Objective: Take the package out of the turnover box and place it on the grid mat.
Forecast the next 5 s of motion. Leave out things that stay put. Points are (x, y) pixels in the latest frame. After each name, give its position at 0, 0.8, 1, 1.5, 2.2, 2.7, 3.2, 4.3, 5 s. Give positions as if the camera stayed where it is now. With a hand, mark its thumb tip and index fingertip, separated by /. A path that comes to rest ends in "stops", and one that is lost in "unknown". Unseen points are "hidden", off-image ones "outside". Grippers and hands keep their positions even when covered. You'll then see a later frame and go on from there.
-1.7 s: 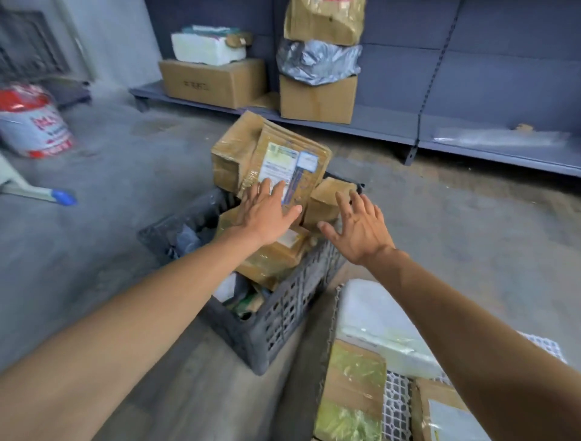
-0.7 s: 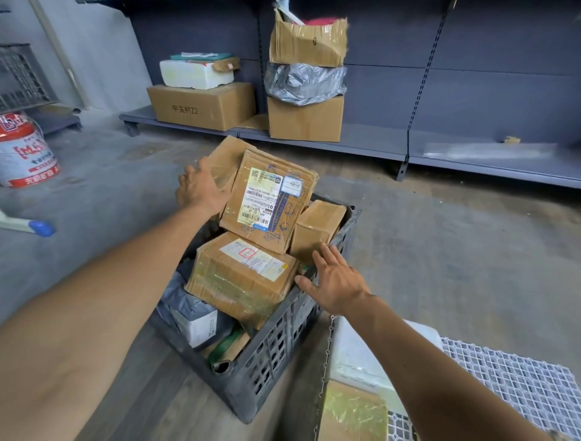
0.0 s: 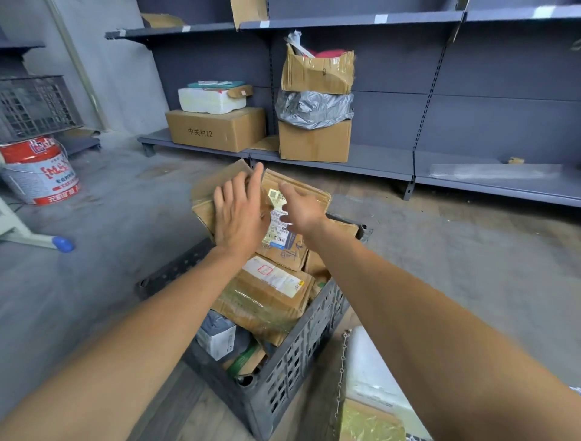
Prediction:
plain oblong cardboard box: (222, 195) (283, 212) (325, 221) (468, 281) outside outside outside outside outside
left hand: (266, 215)/(255, 165) (293, 254)/(320, 242) (317, 264)/(348, 263) (379, 297)/(426, 257) outside/(469, 395) outside/(439, 404) outside/(429, 408) (398, 394)/(418, 378) (431, 383)/(419, 360)
right hand: (282, 182)/(282, 193) (317, 192)/(309, 212) (367, 201)/(361, 226) (533, 296)/(500, 320) outside outside/(516, 418) outside/(496, 418) (465, 429)/(502, 402) (444, 410)/(470, 379)

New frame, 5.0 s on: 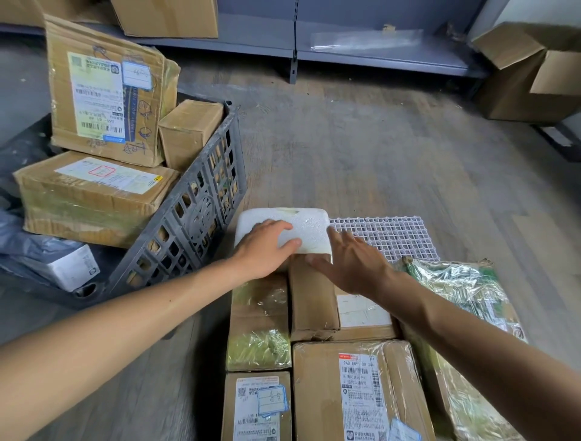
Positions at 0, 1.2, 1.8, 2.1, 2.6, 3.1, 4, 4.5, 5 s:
cardboard box with red-stamped label: (98, 195) (98, 195) (98, 202) (50, 188) (181, 44) (386, 134) (387, 217) (379, 230) (378, 233)
left hand: (299, 238)/(292, 223) (94, 115)/(70, 87) (85, 163)/(71, 164) (46, 142)/(12, 160) (156, 31)/outside (354, 131)/(315, 77) (358, 216)/(336, 186) (357, 236)/(339, 213) (372, 240)/(353, 209)
right hand: (307, 254)/(331, 226) (133, 123)/(154, 72) (93, 204)/(145, 172) (49, 182)/(125, 155) (230, 73)/(269, 51) (400, 142)/(422, 129) (399, 220)/(409, 212) (393, 234)/(399, 234) (392, 241)/(396, 235)

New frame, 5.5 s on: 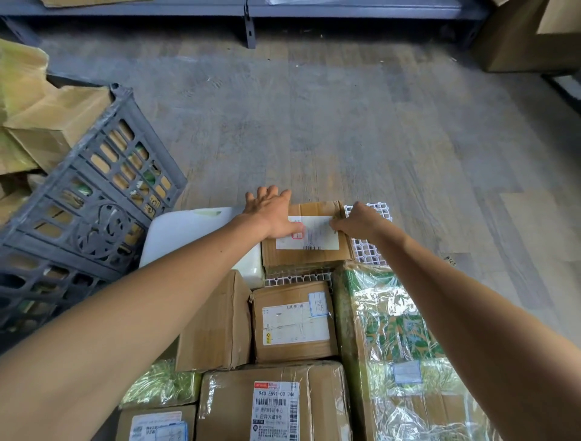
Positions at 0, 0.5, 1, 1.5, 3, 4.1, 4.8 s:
cardboard box with red-stamped label: (306, 235) (254, 249) (254, 249) (254, 249) (254, 249) (301, 234) (344, 211)
left hand: (306, 225)/(287, 189) (237, 172)/(216, 130) (68, 143)/(25, 83) outside (241, 193)/(243, 164) (293, 240)/(287, 202) (329, 207)/(314, 169)
right hand: (333, 221)/(348, 220) (249, 173)/(271, 129) (68, 149)/(84, 81) outside (301, 170)/(330, 156) (332, 222)/(343, 223) (378, 208)/(402, 191)

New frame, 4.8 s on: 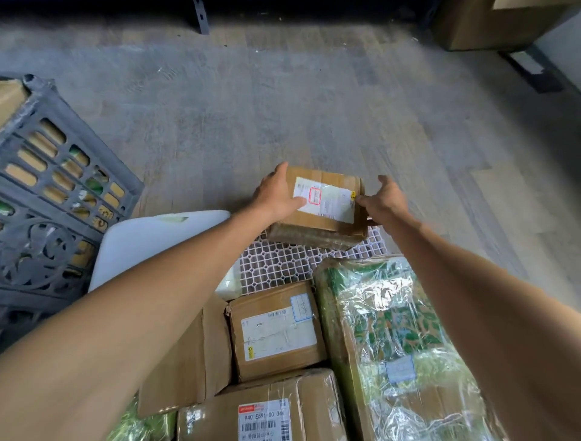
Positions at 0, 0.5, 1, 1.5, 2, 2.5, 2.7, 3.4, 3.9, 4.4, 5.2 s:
cardboard box with red-stamped label: (320, 206) (361, 203) (381, 207) (376, 210) (364, 203) stops
small plain cardboard box: (11, 98) (11, 98) (11, 98) (11, 98) (11, 98) (11, 98) (11, 98) (11, 98) outside outside (63, 75)
left hand: (304, 202)/(284, 162) (339, 187)/(306, 174) (357, 196)/(331, 170) (352, 187)/(333, 177) (294, 154)/(274, 137) (119, 107)/(88, 73) outside outside outside outside outside
right hand: (356, 198)/(378, 178) (378, 215)/(383, 207) (390, 227)/(399, 231) (388, 226)/(398, 233) (339, 160)/(360, 135) (127, 126)/(145, 64) outside outside outside outside outside/(67, 17)

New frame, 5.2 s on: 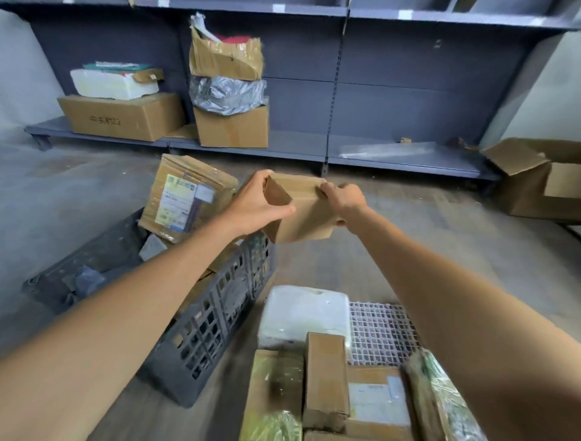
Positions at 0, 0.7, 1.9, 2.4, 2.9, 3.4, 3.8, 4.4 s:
small plain cardboard box: (301, 208) (395, 289) (380, 334) (373, 330) (373, 332) (377, 335) (370, 338) (371, 341)
left hand: (295, 207)/(270, 171) (378, 300)/(380, 253) (364, 334)/(375, 302) (354, 301)/(366, 299) (361, 307)/(365, 304) (373, 315)/(377, 306) (370, 317)/(373, 308) (361, 316)/(349, 297)
right hand: (324, 185)/(332, 195) (410, 270)/(425, 280) (395, 335)/(386, 306) (386, 306)/(384, 308) (388, 309)/(385, 309) (392, 309)/(390, 313) (391, 313)/(387, 316) (389, 325)/(380, 314)

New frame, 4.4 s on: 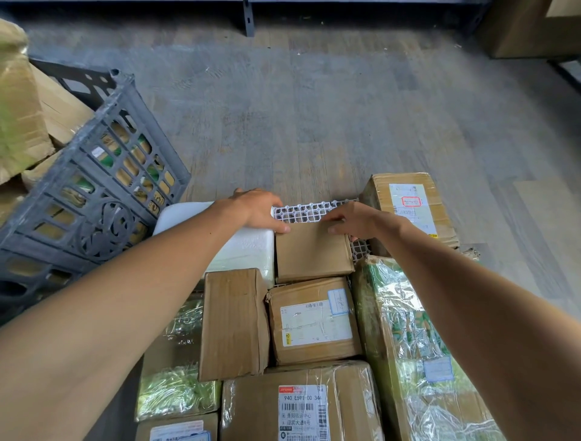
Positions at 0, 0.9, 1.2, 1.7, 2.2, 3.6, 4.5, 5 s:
large cardboard box with blue-marked label: (20, 102) (20, 102) (20, 102) (20, 102) (20, 102) (28, 100) (290, 90) (318, 157)
left hand: (293, 228)/(281, 204) (281, 217)/(259, 198) (258, 162)/(239, 134) (94, 124)/(61, 67) outside outside (271, 79)/outside (311, 140)/(290, 95)
right hand: (331, 231)/(321, 218) (316, 230)/(318, 209) (270, 170)/(285, 134) (122, 129)/(130, 56) outside outside (362, 72)/(370, 67) (379, 144)/(384, 143)

